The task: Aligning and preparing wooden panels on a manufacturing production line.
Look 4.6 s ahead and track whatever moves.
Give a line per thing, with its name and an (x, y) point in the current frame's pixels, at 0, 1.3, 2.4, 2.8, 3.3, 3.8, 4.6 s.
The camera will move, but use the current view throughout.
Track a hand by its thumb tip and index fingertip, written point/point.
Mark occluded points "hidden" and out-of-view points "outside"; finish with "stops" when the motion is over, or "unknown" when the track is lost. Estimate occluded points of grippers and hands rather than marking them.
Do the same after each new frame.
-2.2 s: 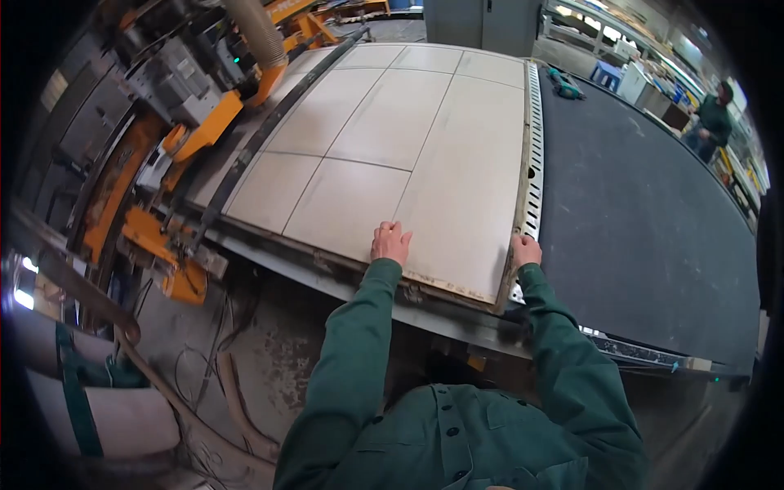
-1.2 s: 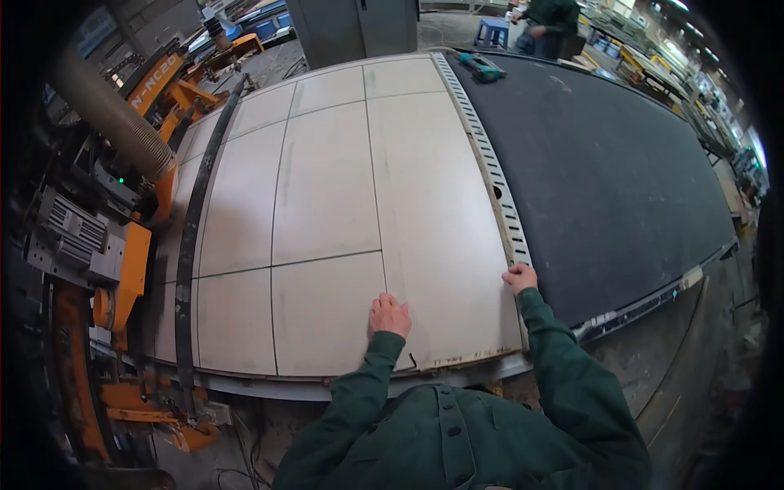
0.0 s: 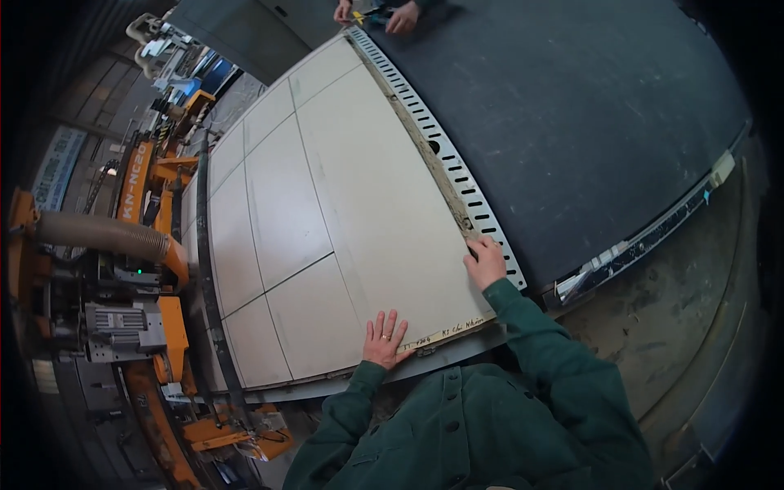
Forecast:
left hand: (413, 351)/(407, 321) (418, 353)/(411, 323) (411, 351)/(392, 324) (411, 345)/(377, 334) (404, 340)/(368, 330) (394, 336)/(374, 332) (387, 332)/(379, 332)
right hand: (471, 257)/(472, 244) (482, 271)/(480, 256) (491, 281)/(494, 265) (483, 303)/(498, 281) (488, 280)/(497, 279) (502, 266)/(509, 271) (496, 271)/(503, 272)

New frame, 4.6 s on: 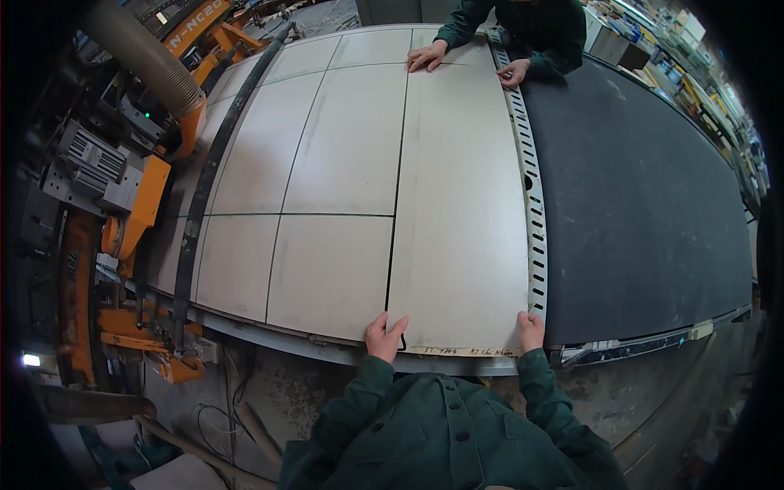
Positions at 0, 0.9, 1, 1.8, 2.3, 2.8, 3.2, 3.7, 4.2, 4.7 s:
left hand: (404, 320)/(387, 315) (401, 317)/(384, 313) (402, 318)/(384, 312) (409, 344)/(385, 318) (408, 352)/(397, 320) (409, 351)/(395, 320) unknown
right hand: (522, 312)/(523, 316) (516, 312)/(518, 313) (516, 312)/(519, 313) (516, 312)/(518, 313) (515, 315)/(518, 315) (521, 314)/(528, 307) (501, 349)/(523, 325) (503, 359)/(521, 324) unknown

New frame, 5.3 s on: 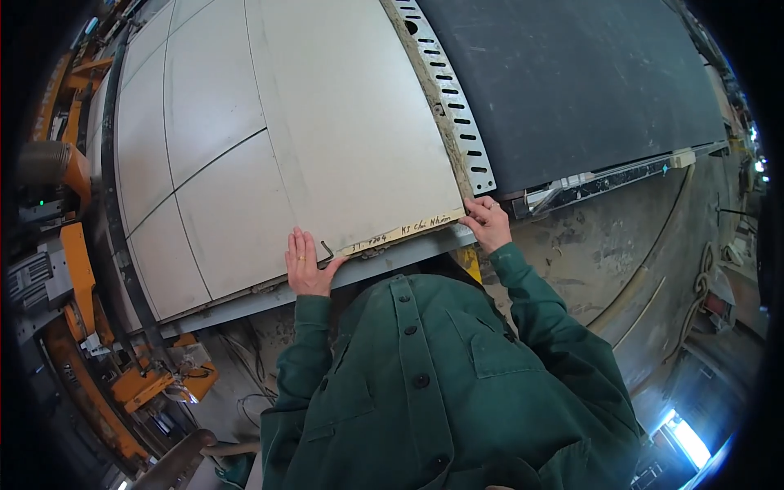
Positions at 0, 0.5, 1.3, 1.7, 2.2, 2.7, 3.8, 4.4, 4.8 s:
long cream wooden panel with handwritten tape label: (347, 86) (337, 87) (323, 80) (323, 74) (327, 72) (328, 72) (332, 68) stops
left hand: (342, 258)/(307, 233) (346, 259)/(311, 236) (346, 265)/(316, 254) (342, 268)/(316, 255) (330, 263)/(313, 248) (328, 263)/(313, 249) (404, 240)/(392, 216) (404, 235)/(395, 209) (404, 236)/(394, 210)

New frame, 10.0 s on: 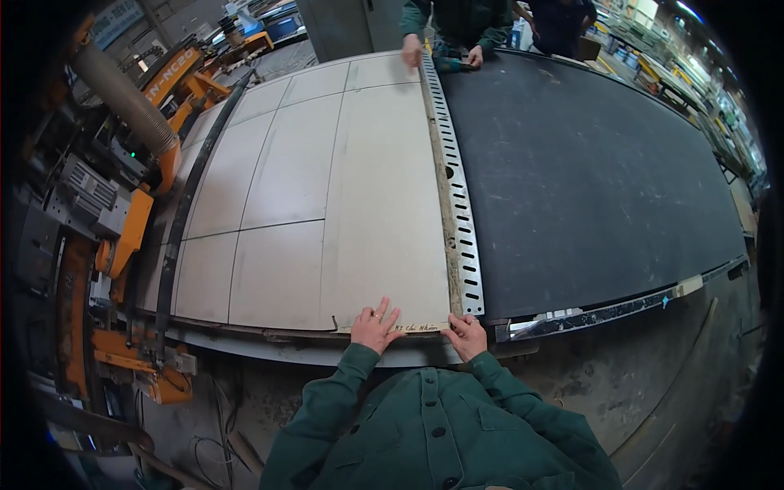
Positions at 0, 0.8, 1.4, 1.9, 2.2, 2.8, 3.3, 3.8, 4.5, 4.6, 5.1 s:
long cream wooden panel with handwritten tape label: (385, 191) (379, 192) (371, 196) (369, 198) (367, 198) (367, 198) (366, 198) (368, 196) (376, 193) (379, 193) (382, 191)
left hand: (400, 334)/(397, 311) (401, 333)/(399, 310) (354, 322)/(337, 311) (342, 327)/(327, 322) (344, 325)/(329, 322) (333, 329)/(334, 330) (330, 324)/(339, 329) (336, 324)/(343, 329) (332, 328)/(337, 334) stops

